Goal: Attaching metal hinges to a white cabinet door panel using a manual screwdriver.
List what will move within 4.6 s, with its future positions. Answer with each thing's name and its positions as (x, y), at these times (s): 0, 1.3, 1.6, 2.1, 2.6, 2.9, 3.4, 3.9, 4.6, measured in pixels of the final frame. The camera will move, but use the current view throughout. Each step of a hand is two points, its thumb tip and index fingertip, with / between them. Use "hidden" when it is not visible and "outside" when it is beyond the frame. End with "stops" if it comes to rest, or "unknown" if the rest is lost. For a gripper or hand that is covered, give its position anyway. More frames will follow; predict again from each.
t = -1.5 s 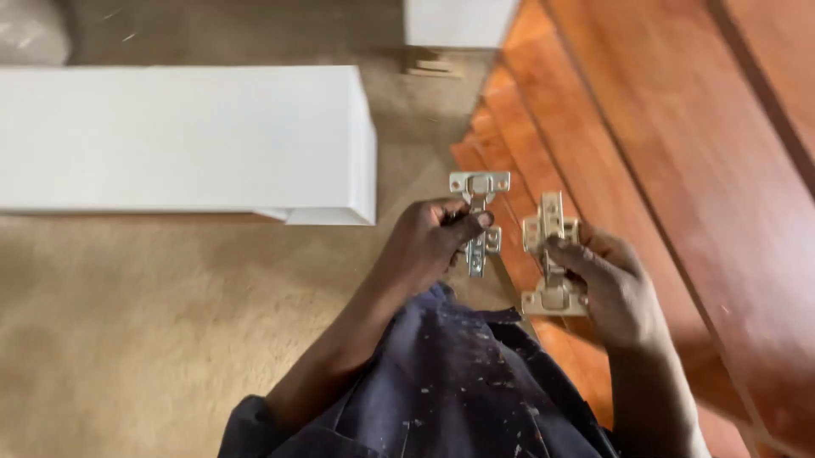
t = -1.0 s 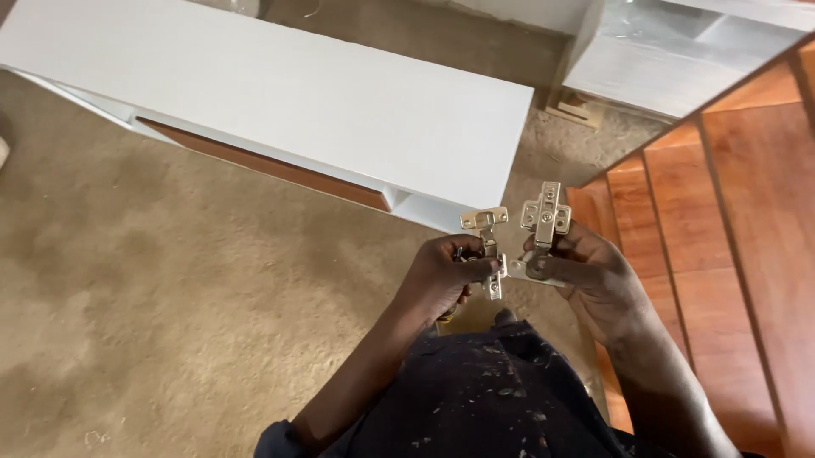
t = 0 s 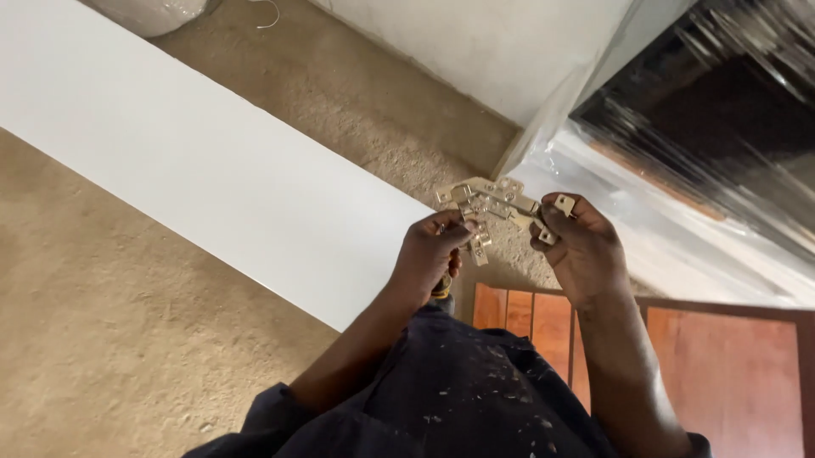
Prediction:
silver metal cabinet hinge: (471, 226) outside outside outside outside outside outside outside outside
silver metal cabinet hinge: (525, 210) outside outside outside outside outside outside outside outside
black and yellow stubby screwdriver: (442, 284) (353, 1) outside outside outside outside outside outside outside
left hand: (472, 229)/(469, 230) outside outside outside outside outside outside outside outside
right hand: (547, 213)/(542, 201) outside outside outside outside outside outside outside outside

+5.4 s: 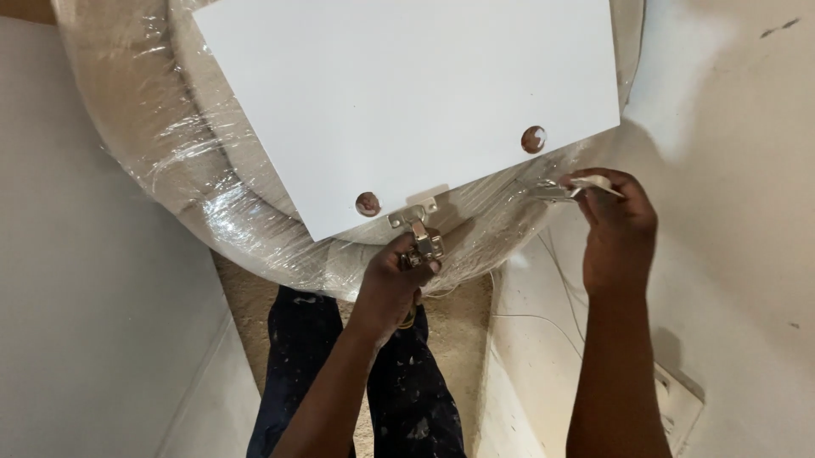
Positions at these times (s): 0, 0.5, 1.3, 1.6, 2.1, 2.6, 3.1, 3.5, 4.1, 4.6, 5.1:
silver metal cabinet hinge: (420, 232) (459, 218) (471, 138) (464, 135) (463, 132) (454, 108) (492, 94) (497, 95) (490, 94) stops
silver metal cabinet hinge: (579, 188) (548, 185) (535, 162) (531, 162) (534, 162) (530, 156) (522, 156) (523, 156) (528, 160) (526, 159) (527, 150)
left hand: (438, 266)/(436, 237) (470, 254)/(467, 236) (481, 163)/(475, 157) (473, 163)/(467, 163) (480, 159)/(468, 154) (485, 131)/(462, 127) (516, 124)/(480, 114) (524, 121)/(486, 115) (519, 121)/(479, 122) stops
right hand: (588, 186)/(588, 175) (558, 173)/(561, 155) (548, 154)/(552, 164) (544, 150)/(546, 164) (543, 148)/(544, 161) (543, 143)/(543, 152) (535, 148)/(537, 160) (529, 141)/(538, 158) (543, 114)/(551, 148) (559, 133)/(554, 152) (526, 161)/(543, 157)

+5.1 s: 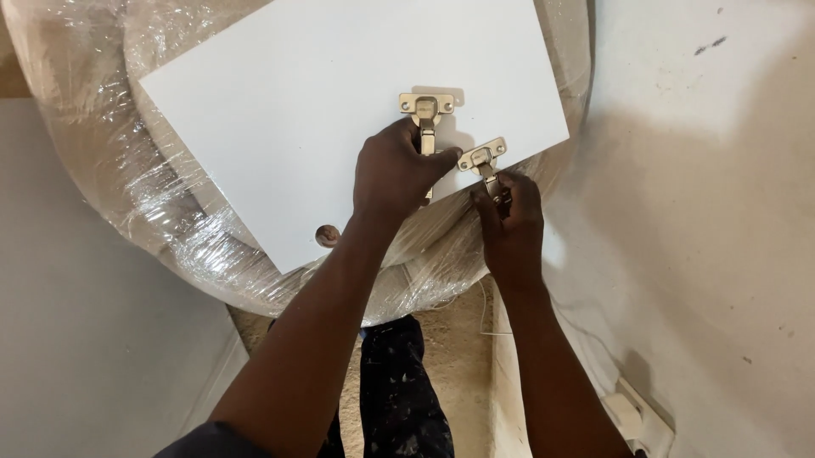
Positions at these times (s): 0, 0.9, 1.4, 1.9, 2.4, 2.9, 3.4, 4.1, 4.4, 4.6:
silver metal cabinet hinge: (427, 131) (423, 133) (424, 171) (369, 265) (342, 262) (331, 259) (331, 261) (334, 260) (326, 267) (336, 262)
silver metal cabinet hinge: (488, 173) (489, 175) (490, 175) (480, 192) stops
left hand: (455, 152)/(425, 156) (452, 145)/(427, 159) (440, 182)/(424, 191) (366, 275)/(370, 262) (303, 273)/(312, 278) (285, 238)/(265, 239) (281, 244)/(247, 235) (292, 244)/(249, 235) stops
right hand: (476, 190)/(497, 182) (481, 193)/(502, 189) (485, 216)/(492, 210) (379, 290)/(375, 265) (342, 272)/(347, 260) (334, 263)/(340, 258) (342, 266)/(358, 254) (338, 259)/(364, 255) (345, 233)/(387, 245) (348, 223)/(385, 237)

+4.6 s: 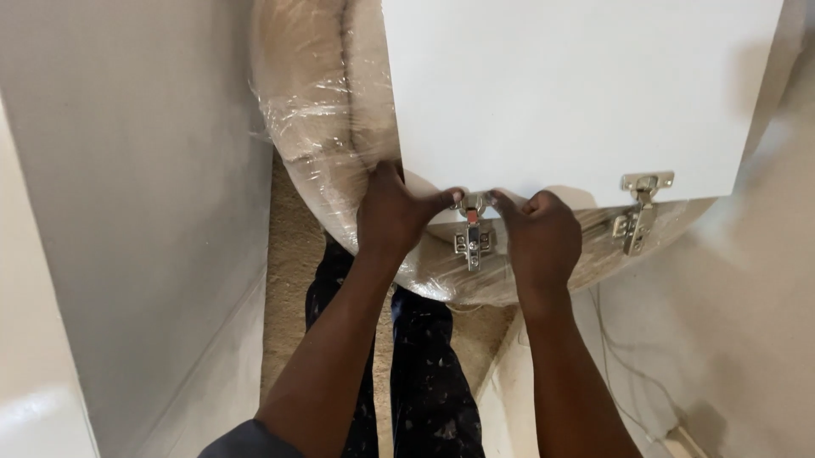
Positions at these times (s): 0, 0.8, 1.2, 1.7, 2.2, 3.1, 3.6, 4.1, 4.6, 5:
black and yellow stubby screwdriver: hidden (443, 254) (468, 220) hidden hidden (535, 67) (474, 70) (420, 31) (412, 18) (411, 19)
small clear plastic bag of screws: hidden hidden hidden hidden hidden (485, 49) (441, 67) (393, 32) (392, 11) outside
left hand: (463, 194)/(406, 174) (421, 179)/(445, 177) (430, 46)/(514, 55) unknown
right hand: (492, 197)/(519, 223) (455, 227)/(456, 201) (453, 172)/(438, 148) unknown

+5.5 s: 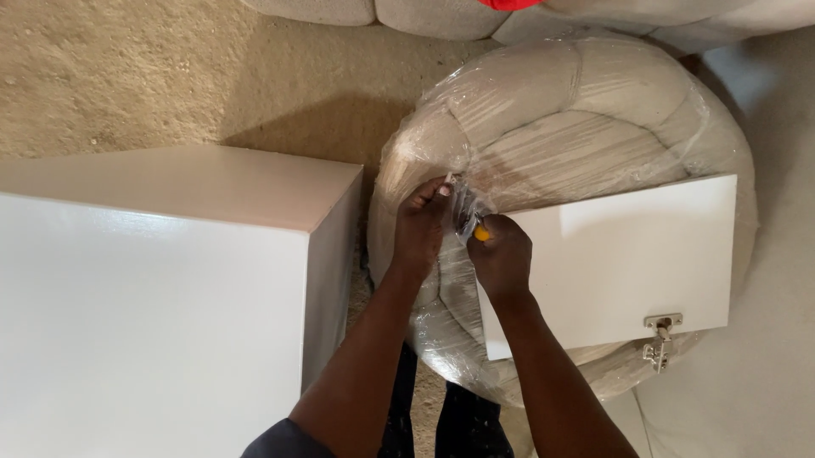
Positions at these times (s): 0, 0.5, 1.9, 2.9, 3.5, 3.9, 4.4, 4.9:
black and yellow stubby screwdriver: (483, 233) (474, 235) (589, 325) (591, 402) (577, 379) (572, 368) (571, 365) (576, 370)
left hand: (447, 183)/(458, 175) (442, 198)/(456, 193) (519, 274)/(527, 273) (559, 359)/(561, 362) (558, 350)/(566, 339) (560, 346)/(570, 336) (567, 344)/(572, 338) (567, 354)/(577, 352)
right hand: (480, 238)/(484, 240) (471, 238)/(472, 233) (567, 326)/(582, 306) (585, 404)/(594, 390) (573, 389)/(584, 369) (567, 380)/(576, 356) (562, 373)/(577, 381) (573, 381)/(586, 365)

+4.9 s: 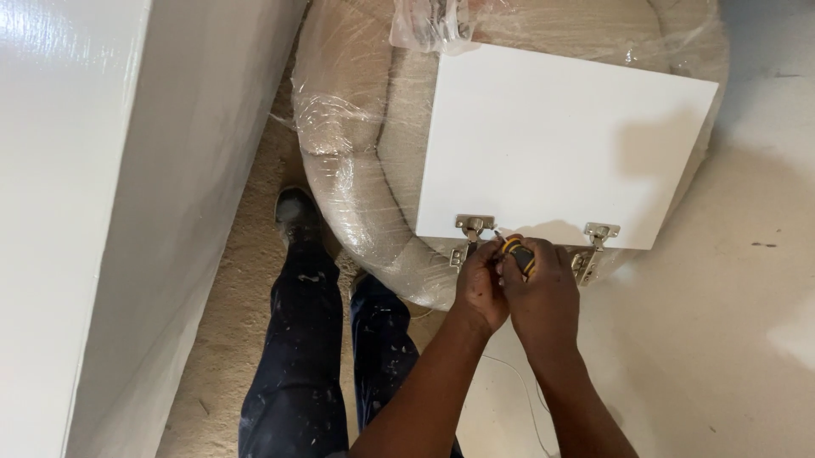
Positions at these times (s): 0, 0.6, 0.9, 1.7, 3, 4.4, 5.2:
black and yellow stubby screwdriver: (514, 249) (513, 244) (511, 241) (511, 233) (499, 228) (485, 229) (490, 229)
left hand: (504, 239)/(514, 240) (506, 235)/(508, 246) (504, 232)/(497, 251) (504, 237)/(496, 251) (455, 213)/(406, 205) stops
right hand: (509, 260)/(526, 246) (503, 260)/(531, 229) (511, 251)/(530, 245) (512, 232)/(531, 244) (489, 230)/(513, 245) (485, 229)/(494, 250) (508, 239)/(514, 230)

